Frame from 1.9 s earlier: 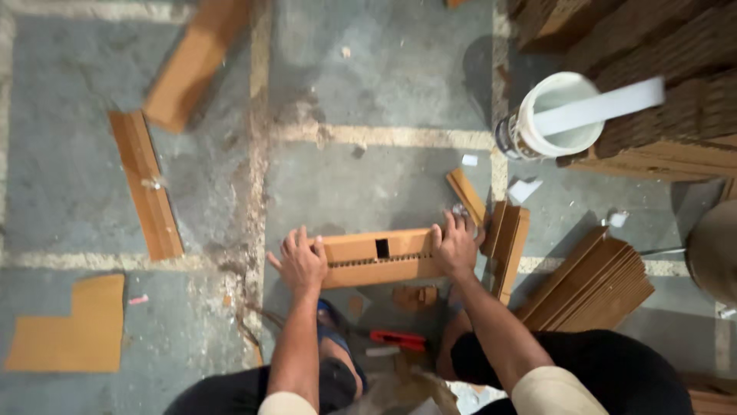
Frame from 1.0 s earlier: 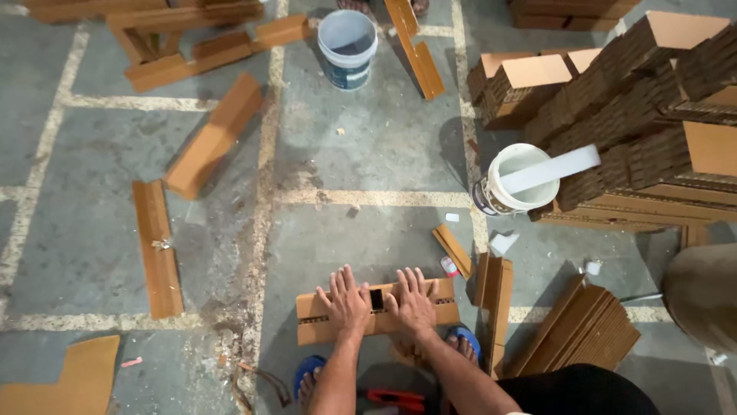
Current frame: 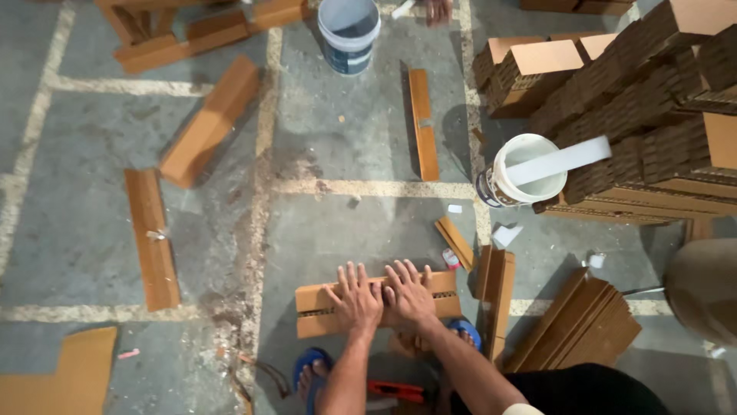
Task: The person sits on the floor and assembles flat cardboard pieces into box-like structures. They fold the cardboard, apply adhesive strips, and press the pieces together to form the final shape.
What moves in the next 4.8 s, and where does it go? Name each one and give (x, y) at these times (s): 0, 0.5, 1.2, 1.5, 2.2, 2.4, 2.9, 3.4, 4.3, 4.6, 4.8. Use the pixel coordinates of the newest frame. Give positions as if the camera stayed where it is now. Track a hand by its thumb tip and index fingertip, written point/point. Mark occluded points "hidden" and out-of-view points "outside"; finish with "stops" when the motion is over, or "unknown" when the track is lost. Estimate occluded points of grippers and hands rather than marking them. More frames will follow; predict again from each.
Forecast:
left hand: (378, 280)/(360, 262) (371, 285)/(350, 266) (284, 280)/(297, 289) (285, 288)/(296, 304) (366, 337)/(361, 282) (361, 329)/(360, 279) (343, 340)/(338, 286) (332, 331)/(329, 285) (380, 321)/(359, 271) (336, 333)/(322, 281) (338, 335)/(324, 284)
right hand: (387, 286)/(390, 263) (385, 291)/(387, 266) (463, 256)/(462, 263) (462, 259)/(455, 264) (401, 330)/(401, 277) (402, 322)/(401, 272) (423, 328)/(421, 274) (433, 325)/(433, 272) (390, 323)/(387, 268) (419, 316)/(418, 266) (418, 322)/(420, 274)

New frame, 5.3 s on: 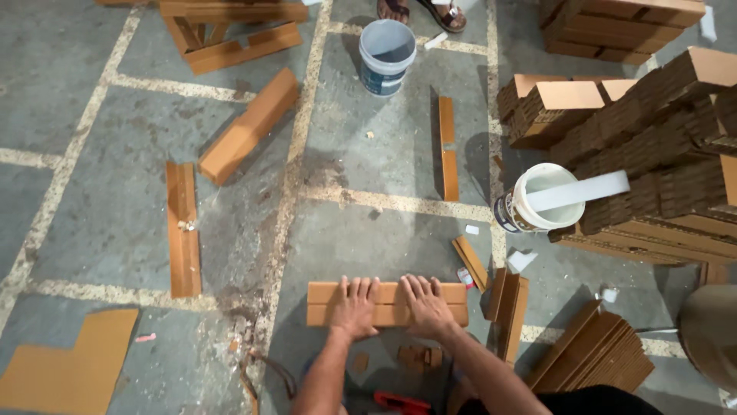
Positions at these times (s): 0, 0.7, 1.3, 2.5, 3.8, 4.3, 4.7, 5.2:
cardboard block with edge covers: (387, 303) (383, 302) (403, 339) outside outside hidden hidden hidden
notched honeycomb cardboard block: (723, 187) (723, 187) (723, 187) (723, 187) (723, 187) (723, 187) (723, 187) outside
left hand: (373, 334)/(370, 278) (361, 327)/(369, 274) (366, 361)/(383, 312) outside/(501, 414) (425, 362)/(446, 315) outside/(443, 362) (408, 409)/(416, 339) (430, 387)/(440, 321)
right hand: (406, 328)/(406, 276) (405, 333)/(416, 289) (430, 365)/(450, 322) outside outside outside (715, 255)/outside outside

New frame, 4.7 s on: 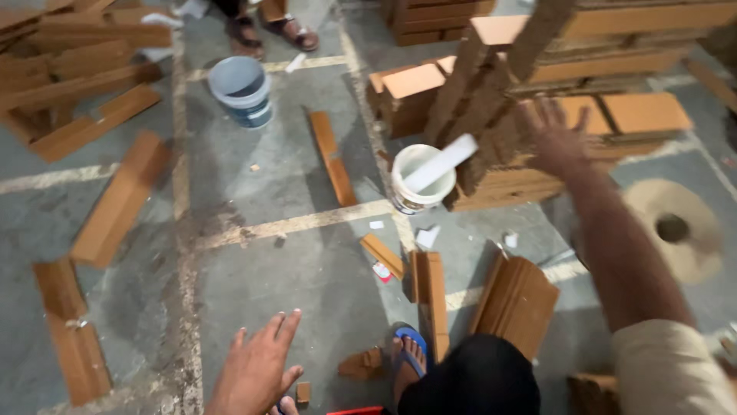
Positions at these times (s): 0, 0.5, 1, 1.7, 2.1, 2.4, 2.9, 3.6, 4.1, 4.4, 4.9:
notched honeycomb cardboard block: (605, 118) (611, 124) (398, 263) (291, 353) (308, 328) (328, 326) (328, 326) (328, 326) (328, 307) (339, 307) (343, 304)
folded cardboard channel strip: (333, 157) (333, 157) (333, 157) (333, 157) (333, 157) (333, 157) (333, 157) (333, 157) (333, 157) (333, 157) (333, 138)
left hand: (296, 372)/(293, 310) (311, 347)/(310, 287) (277, 364)/(257, 304) (206, 366)/(146, 320) (244, 341)/(202, 289) (268, 338)/(238, 287) (296, 369)/(277, 324) (290, 298)/(320, 277) (324, 294)/(306, 272) (330, 292)/(309, 271) (331, 289)/(310, 274)
right hand: (526, 166)/(525, 103) (563, 158)/(552, 97) (412, 307)/(403, 196) (303, 366)/(280, 332) (326, 340)/(310, 305) (332, 297)/(331, 277) (353, 304)/(328, 296) (321, 375)/(313, 303) (353, 258)/(353, 243) (344, 194)/(360, 182) (335, 183)/(355, 174)

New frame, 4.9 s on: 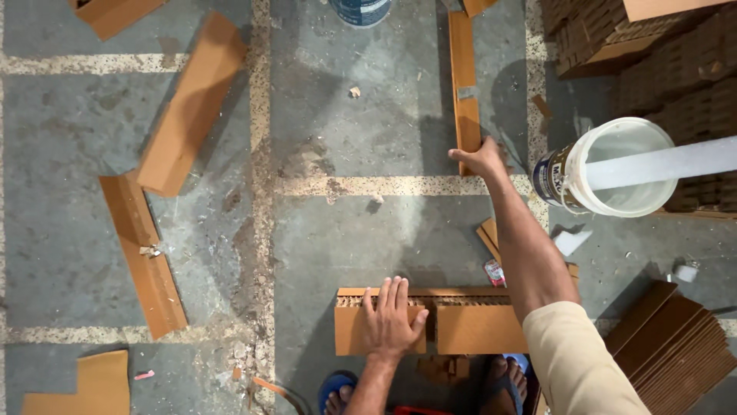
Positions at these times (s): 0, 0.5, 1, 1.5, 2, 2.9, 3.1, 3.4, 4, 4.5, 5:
notched honeycomb cardboard block: (432, 324) (422, 317) (416, 333) stops
folded cardboard channel strip: (465, 92) (424, 184) (360, 401) (327, 366) (387, 414) outside outside outside outside outside outside
left hand: (425, 310)/(401, 280) (410, 298)/(398, 273) outside/(438, 404) outside outside outside outside outside outside outside outside
right hand: (450, 155)/(478, 145) (426, 223)/(428, 229) outside outside outside outside outside outside outside outside outside

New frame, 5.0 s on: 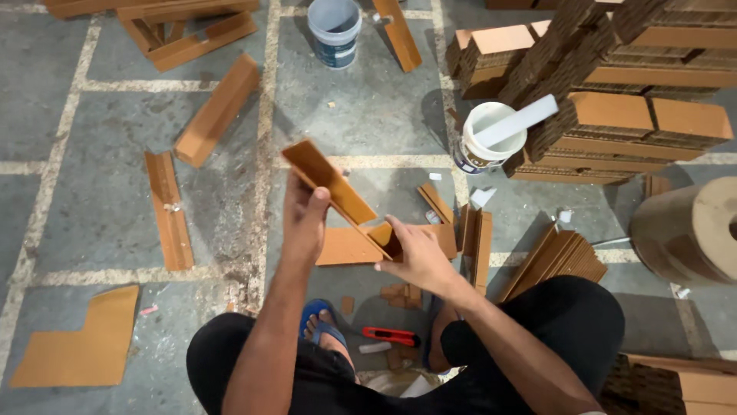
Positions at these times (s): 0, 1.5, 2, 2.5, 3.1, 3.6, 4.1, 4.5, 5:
folded cardboard channel strip: (349, 205) (454, 179) (404, 214) (392, 212) (390, 218) (390, 223) (388, 234) stops
left hand: (327, 192)/(317, 163) (384, 241)/(381, 205) (354, 234)/(361, 209) (349, 221)/(359, 199) (359, 261)/(367, 210) (352, 249)/(370, 216) (356, 255)/(368, 225) (317, 217)/(308, 215) (318, 222)/(316, 223)
right hand: (377, 268)/(386, 216) (389, 232)/(391, 218) (425, 240)/(432, 203) (427, 226)/(428, 206) (412, 263)/(421, 215) (422, 253)/(420, 217) (421, 253)/(416, 221) (452, 222)/(453, 223) (454, 228)/(450, 230)

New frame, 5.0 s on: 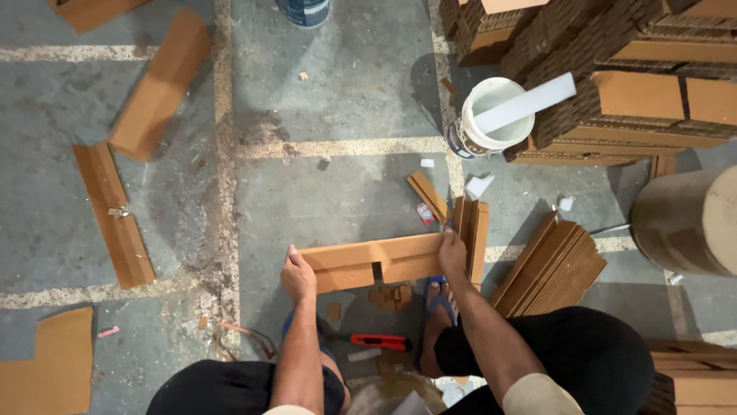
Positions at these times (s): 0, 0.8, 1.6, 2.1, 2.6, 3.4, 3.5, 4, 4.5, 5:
notched honeycomb cardboard block: (377, 267) (379, 264) (376, 270) (386, 274) (374, 272) (372, 287) (371, 282) (374, 284) (379, 285) (389, 278)
folded cardboard channel strip: (372, 250) (375, 248) (373, 253) (381, 259) (372, 256) (376, 265) (376, 260) (382, 259) (391, 258) (398, 254)
left hand: (291, 248)/(290, 244) (365, 292)/(367, 244) (359, 273)/(372, 252) (368, 277)/(376, 257) (356, 275)/(370, 255) (363, 279)/(370, 263) (362, 278)/(369, 262) (362, 276)/(372, 258) (373, 271)/(386, 256) (381, 273)/(387, 256)
right hand: (448, 228)/(444, 227) (391, 286)/(393, 237) (385, 289)/(386, 254) (381, 243)/(387, 225) (418, 230)/(428, 226) (370, 240)/(375, 234) (369, 241)/(374, 235) (398, 239)/(401, 227) (419, 237)/(424, 221) (389, 236)/(393, 230)

